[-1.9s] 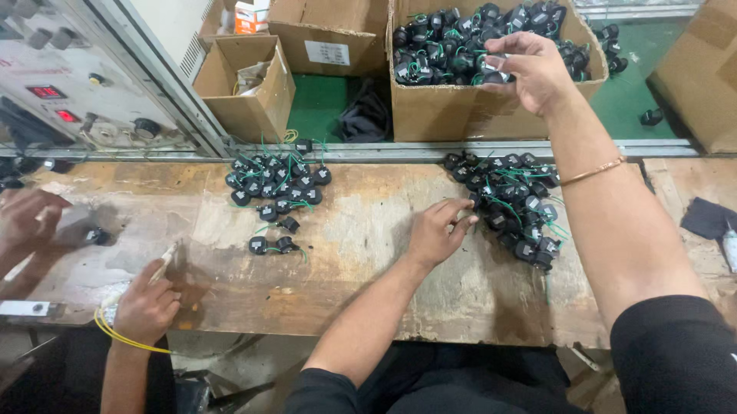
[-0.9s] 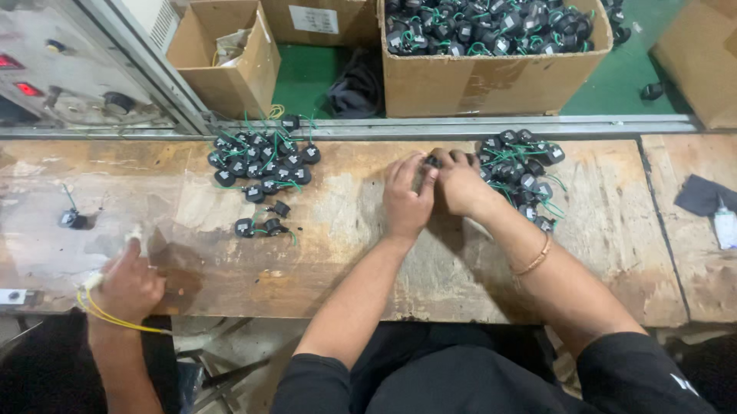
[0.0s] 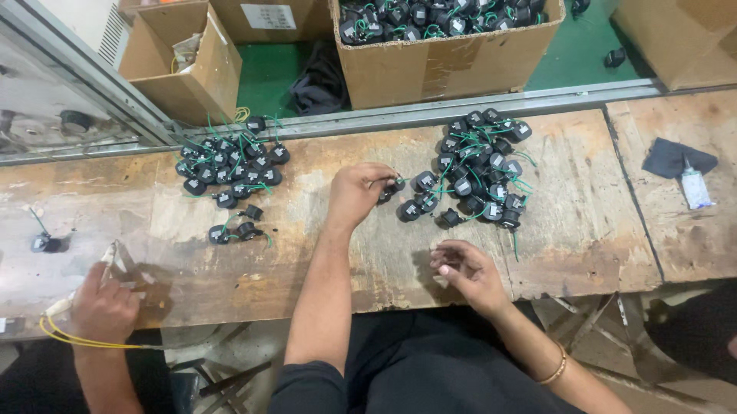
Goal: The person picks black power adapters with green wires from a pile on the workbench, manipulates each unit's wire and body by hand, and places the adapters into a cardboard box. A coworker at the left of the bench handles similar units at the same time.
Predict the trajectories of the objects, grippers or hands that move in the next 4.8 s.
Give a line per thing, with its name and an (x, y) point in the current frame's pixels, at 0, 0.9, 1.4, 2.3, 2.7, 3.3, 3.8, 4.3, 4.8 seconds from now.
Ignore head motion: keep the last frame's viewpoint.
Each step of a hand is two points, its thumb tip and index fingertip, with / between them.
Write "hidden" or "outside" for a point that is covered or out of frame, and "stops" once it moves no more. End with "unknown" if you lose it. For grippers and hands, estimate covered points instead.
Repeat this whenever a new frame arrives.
black adapter with green wire: (391, 186) (451, 247) (455, 246) (454, 255) (457, 250) (456, 249) (461, 252) (469, 251) (469, 249)
black adapter with green wire: hidden (400, 197) (400, 197) (400, 197) (413, 199) (430, 201) (432, 201) (458, 244) (461, 251)
left hand: (388, 182)/(395, 175) (450, 230)/(466, 225) (461, 239)/(456, 222) (461, 240)/(467, 233) (456, 245)/(461, 234) (443, 215)/(436, 203) (441, 226)/(433, 215) (467, 244)/(462, 226) (461, 236)/(474, 226)
right hand: (442, 268)/(438, 245) (455, 257)/(449, 235) (450, 260)/(454, 240) (447, 261)/(444, 249) (458, 253)/(453, 236) (448, 262)/(449, 246) (451, 264)/(458, 242) (460, 264)/(465, 231) (468, 269)/(459, 236)

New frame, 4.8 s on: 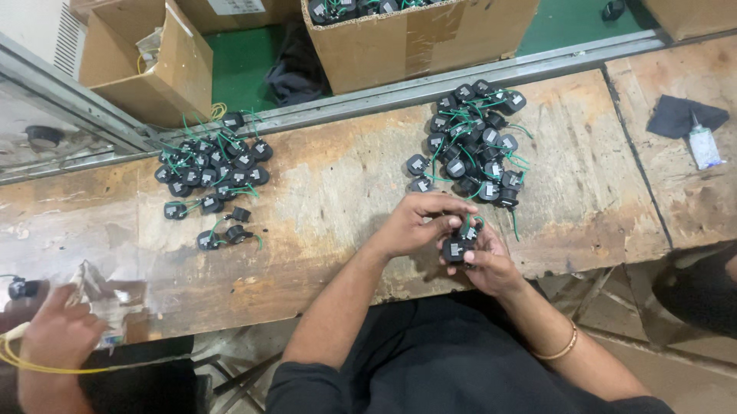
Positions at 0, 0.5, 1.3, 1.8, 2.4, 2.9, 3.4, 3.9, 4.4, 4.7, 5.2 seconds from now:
black adapter with green wire: (469, 232) (472, 236) (474, 233) (472, 230) (475, 217) (476, 217) (482, 215) (486, 216) stops
black adapter with green wire: (455, 248) (462, 251) (460, 244) (458, 243) (462, 221) (452, 221) (454, 212) (464, 216) (475, 219) (473, 214) (473, 221)
black adapter with green wire: (420, 185) (420, 185) (420, 185) (423, 188) (433, 190) (453, 241) (458, 235) (462, 237) (468, 238) (464, 233) (478, 243)
left hand: (459, 221)/(472, 209) (457, 248)/(462, 236) (452, 228)/(470, 221) (420, 177)/(426, 152) (425, 186)/(428, 175) (454, 224)/(460, 217) (456, 223)/(454, 214) (451, 205)/(458, 202) (465, 233)/(461, 219) (466, 220)/(465, 210) (416, 172)/(409, 153)
right hand: (469, 254)/(458, 219) (470, 248)/(460, 217) (473, 247)/(467, 215) (469, 251)/(465, 219) (477, 243)/(470, 203) (465, 248)/(469, 201) (467, 244)/(481, 197) (475, 242)/(481, 198) (476, 241)/(492, 198) (474, 240)/(492, 199) (497, 237)/(488, 200)

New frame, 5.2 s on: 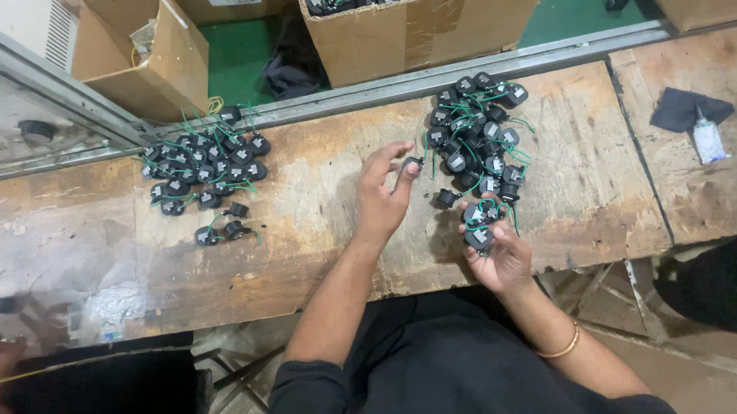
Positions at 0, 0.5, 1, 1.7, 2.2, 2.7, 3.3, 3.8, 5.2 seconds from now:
black adapter with green wire: (491, 210) (486, 213) (471, 215) (472, 215) (477, 218) (474, 220) (496, 194) hidden hidden
black adapter with green wire: (473, 215) (466, 218) (464, 230) (462, 227) (465, 223) (462, 228) (477, 198) hidden hidden
black adapter with green wire: (478, 237) (469, 240) (448, 231) (448, 233) hidden hidden hidden hidden hidden
black adapter with green wire: (411, 167) (410, 180) (448, 247) (450, 247) (445, 241) (444, 239) (458, 222) outside hidden
black adapter with green wire: (446, 199) (446, 199) (446, 199) (446, 199) (446, 199) (446, 199) (446, 199) (447, 195) (474, 220)
left hand: (416, 165)/(408, 146) (415, 183)/(415, 155) (452, 219)/(458, 183) (441, 209)/(467, 198) (454, 228)/(455, 219) (457, 218)/(458, 212) (426, 171)/(420, 151) (455, 214)/(451, 187) (465, 220)/(465, 210)
right hand: (498, 232)/(488, 194) (494, 233)/(482, 196) (458, 250)/(460, 201) (470, 231)/(467, 199) (456, 235)/(468, 205) (450, 236)/(466, 204) (486, 214)/(498, 169) outside (457, 231)/(461, 213)

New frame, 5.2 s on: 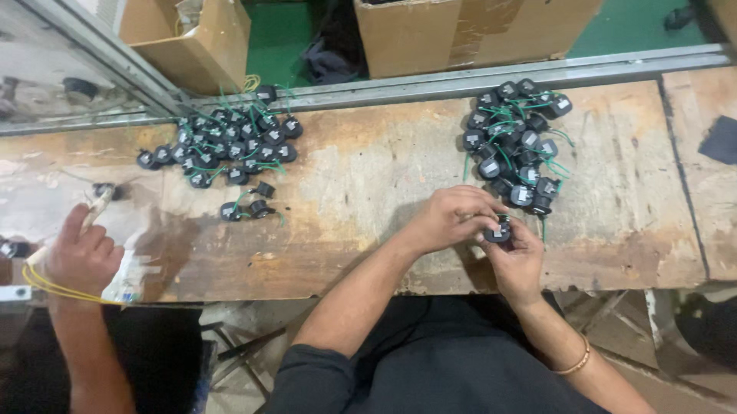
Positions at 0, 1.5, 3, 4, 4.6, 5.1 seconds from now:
black adapter with green wire: (497, 230) (437, 275) (501, 254) (480, 253) (484, 257) (486, 262)
cluster of black adapters with green wires: (228, 144) (423, 173) (461, 168) stops
black adapter with green wire: hidden hidden hidden (271, 189) (347, 138) (383, 163)
black adapter with green wire: hidden hidden (258, 145) (258, 145) (376, 122) (398, 163)
black adapter with green wire: hidden hidden (278, 134) (278, 134) (243, 149) (281, 176)
left hand: (490, 229)/(491, 219) (427, 143)/(419, 112) (481, 240)/(504, 202) (488, 239)/(499, 217) (271, 138)/(229, 128) (344, 148)/(340, 130)
right hand: (478, 239)/(484, 221) (422, 276)/(425, 260) (473, 260)/(495, 215) (464, 256)/(475, 238) (462, 261)/(470, 235) (461, 265)/(465, 242)

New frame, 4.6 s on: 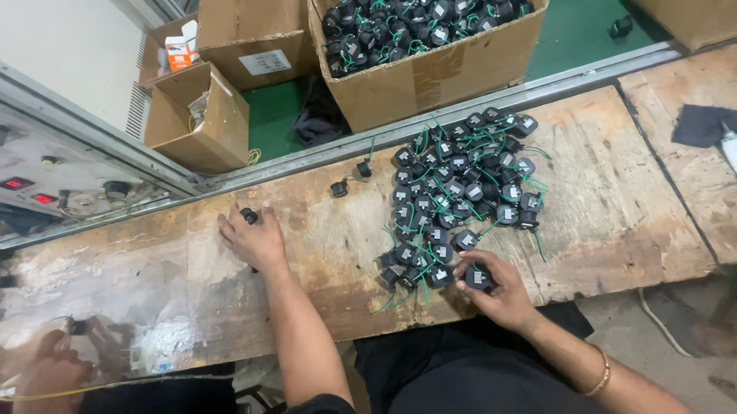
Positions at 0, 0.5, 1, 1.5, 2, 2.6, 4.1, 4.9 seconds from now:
black adapter with green wire: (478, 277) (478, 281) (482, 285) (491, 275) (488, 268) (470, 271) (505, 274) (479, 288)
black adapter with green wire: (339, 189) (369, 206) (364, 216) (361, 226) (380, 235) hidden (487, 260) (463, 275)
black adapter with green wire: (364, 169) (385, 202) (385, 202) (385, 202) (385, 202) (385, 202) hidden hidden
black adapter with green wire: (249, 215) (279, 234) hidden hidden hidden hidden hidden hidden
black adapter with green wire: hidden hidden hidden hidden hidden hidden (389, 223) (435, 257)
left hand: (272, 201)/(236, 199) (332, 199)/(324, 185) (368, 227)/(358, 204) (342, 234)/(345, 216) (394, 235)/(384, 224) (465, 255)/(478, 248) (386, 220)/(390, 210) (454, 277)/(447, 260)
right hand: (460, 284)/(462, 258) (459, 288)/(458, 265) (461, 289)/(458, 282) (470, 280)/(467, 269) (468, 279)/(465, 257) (457, 285)/(462, 255) (472, 278)/(476, 257) (452, 284)/(458, 259)

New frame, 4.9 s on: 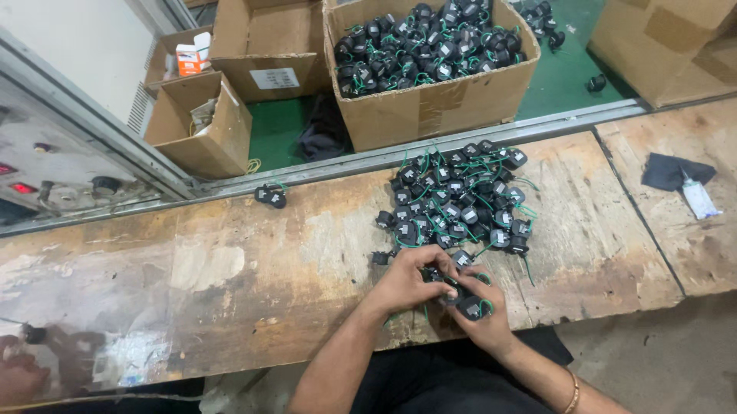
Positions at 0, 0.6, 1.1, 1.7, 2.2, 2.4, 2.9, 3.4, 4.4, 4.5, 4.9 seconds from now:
black adapter with green wire: (473, 308) (454, 274) (353, 22) hidden hidden hidden hidden hidden hidden hidden hidden
black adapter with green wire: (456, 296) (434, 263) hidden hidden hidden hidden hidden hidden hidden hidden hidden
black adapter with green wire: (433, 275) (419, 263) hidden hidden hidden hidden hidden hidden hidden hidden hidden
black adapter with green wire: hidden hidden hidden hidden hidden hidden (412, 238) (422, 242) (414, 7) (415, 13) hidden
left hand: (453, 294)/(446, 277) (423, 260)/(424, 247) (361, 210)/(358, 203) (344, 193)/(339, 187) (344, 191)/(337, 183) (359, 200)/(345, 185) (396, 239)/(403, 234) (401, 244)/(399, 239) (368, 202)/(358, 198) (366, 198)/(356, 194) (365, 194)/(356, 191)
right hand: (446, 302)/(454, 278) (423, 271)/(429, 249) (325, 42)/outside outside (374, 20)/(388, 23) (386, 146)/(399, 143) (409, 267)/(414, 225) (408, 253)/(415, 228) (393, 1)/outside (397, 14)/outside outside

